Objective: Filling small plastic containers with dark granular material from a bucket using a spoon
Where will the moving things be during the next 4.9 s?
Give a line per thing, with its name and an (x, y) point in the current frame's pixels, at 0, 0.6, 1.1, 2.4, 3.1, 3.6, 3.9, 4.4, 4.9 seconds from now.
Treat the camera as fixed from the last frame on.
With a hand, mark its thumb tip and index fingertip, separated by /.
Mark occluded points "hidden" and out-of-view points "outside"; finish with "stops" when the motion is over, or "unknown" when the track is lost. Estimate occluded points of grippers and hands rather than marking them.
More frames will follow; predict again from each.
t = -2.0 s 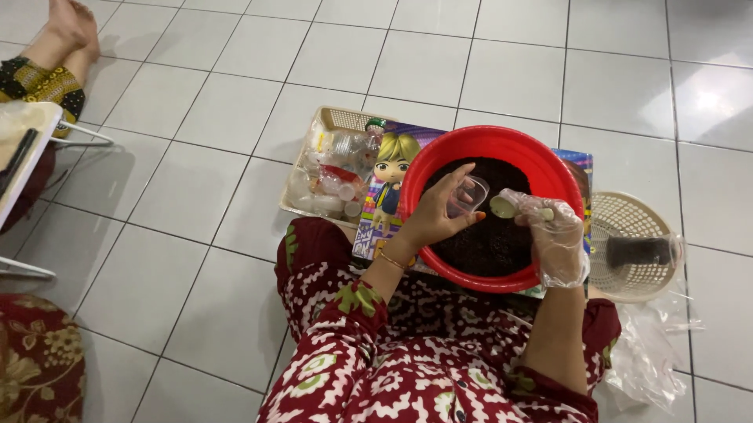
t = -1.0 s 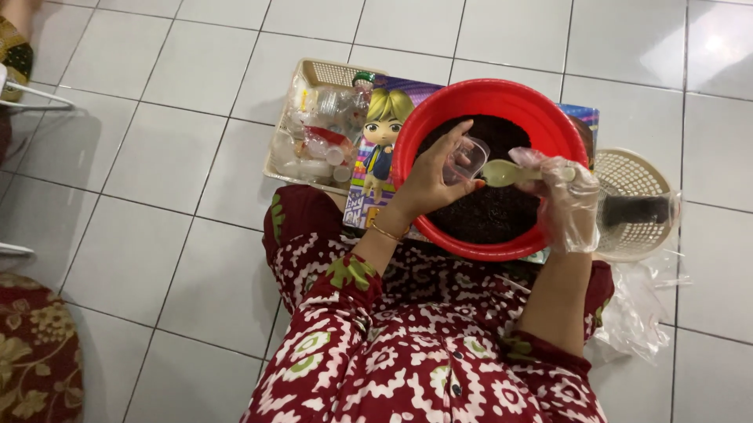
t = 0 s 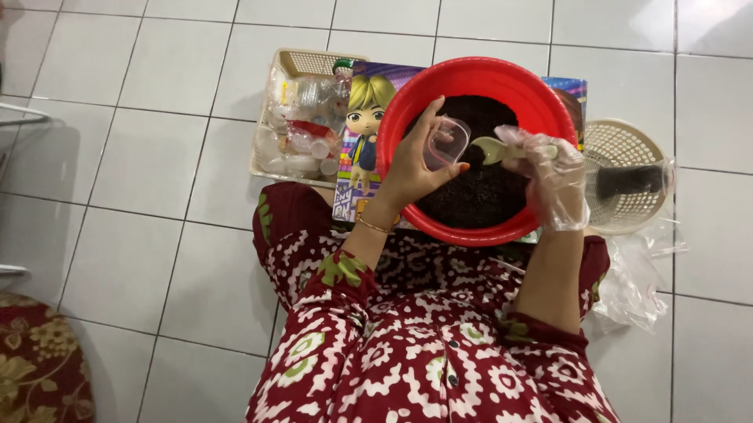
pale green plastic spoon: (508, 152) (519, 128) (522, 134) (494, 155) (523, 129) (495, 179) (507, 172) (515, 141) (490, 176)
left hand: (471, 171)/(442, 100) (471, 172)/(446, 103) (465, 160)/(438, 102) (469, 167)/(446, 114) (470, 169)/(449, 122) stops
right hand: (526, 137)/(525, 139) (558, 128)/(548, 133) (501, 129)/(503, 136) (503, 140)/(497, 148) (550, 131)/(533, 137) (503, 160)/(504, 164) (537, 147)/(523, 154) (528, 142)/(527, 141) (503, 161)/(491, 162)

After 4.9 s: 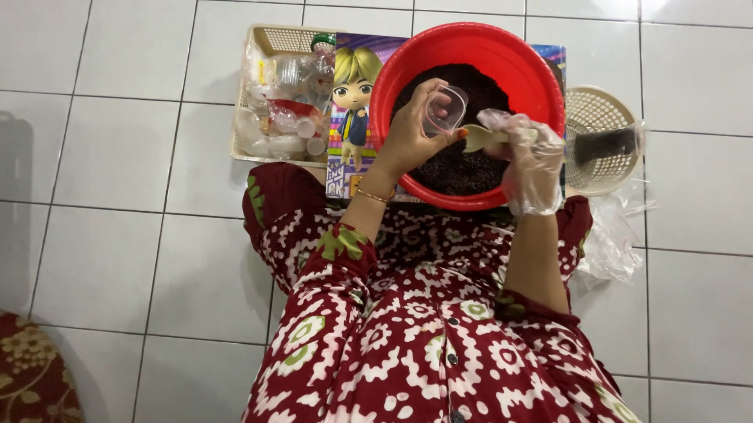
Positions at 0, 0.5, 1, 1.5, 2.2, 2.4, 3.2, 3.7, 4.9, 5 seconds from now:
pale green plastic spoon: (494, 137) (521, 95) (498, 108) (523, 104) (499, 139) (486, 140) (509, 101) (484, 138) (483, 123) (487, 124)
right hand: (507, 121)/(495, 123) (548, 102)/(545, 98) (506, 102)/(502, 98) (554, 99)/(542, 100) (507, 134)/(501, 119) (501, 126)/(496, 124) (522, 102)/(519, 100) (502, 123)/(492, 127) (490, 116)/(489, 115) (495, 113)/(492, 111)

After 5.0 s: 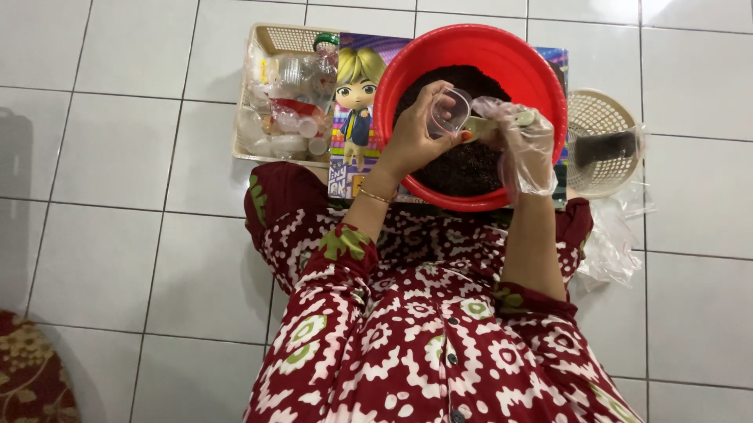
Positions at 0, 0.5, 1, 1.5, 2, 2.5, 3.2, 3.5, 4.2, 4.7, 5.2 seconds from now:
pale green plastic spoon: (491, 123) (515, 101) (492, 115) (526, 109) (524, 110) (501, 135) (516, 110) (491, 133) (521, 95) (502, 106) (517, 120)
right hand: (499, 112)/(495, 111) (532, 91)/(529, 98) (493, 109)/(490, 112) (559, 97)/(542, 100) (541, 100)/(538, 103) (521, 111)/(512, 119) (524, 101)/(529, 99) (497, 123)/(501, 122) (534, 95)/(534, 92) (508, 109)/(505, 104) (519, 111)/(517, 106)

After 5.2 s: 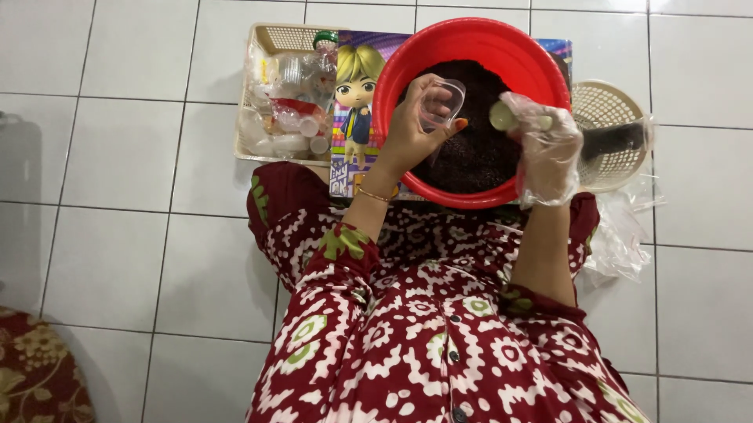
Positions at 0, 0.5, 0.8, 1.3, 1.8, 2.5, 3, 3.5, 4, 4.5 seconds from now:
pale green plastic spoon: (516, 119) (520, 123) (524, 97) (494, 126) (521, 97) (504, 121) (521, 92) (496, 118) (529, 91) (489, 114)
right hand: (518, 109)/(516, 104) (551, 110)/(537, 111) (555, 105)/(552, 104) (508, 115)/(501, 117) (552, 97)/(546, 97) (523, 110)/(515, 110) (546, 98)/(543, 89) (508, 108)/(504, 106) (555, 92)/(547, 96) (499, 114)/(496, 109)

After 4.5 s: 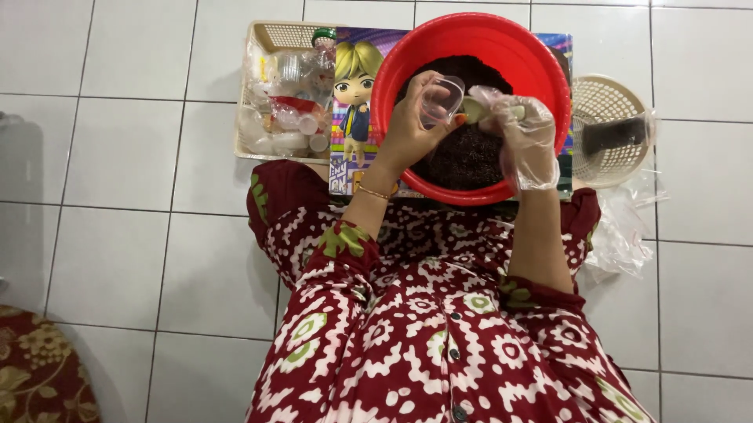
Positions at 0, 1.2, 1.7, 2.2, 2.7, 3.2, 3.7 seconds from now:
pale green plastic spoon: (486, 112) (502, 97) (495, 111) (496, 112) (511, 111) (511, 114) (503, 104)
left hand: (462, 122)/(439, 74) (459, 128)/(442, 76) (465, 127)/(445, 87) (466, 126)/(442, 83) (462, 127)/(441, 83) (461, 126)/(441, 87) (460, 128)/(441, 90)
right hand: (497, 111)/(493, 106) (501, 91)/(494, 98) (496, 109)/(499, 103) (493, 104)/(498, 109) (495, 101)/(507, 110) (489, 102)/(496, 102) (511, 95)/(499, 101)

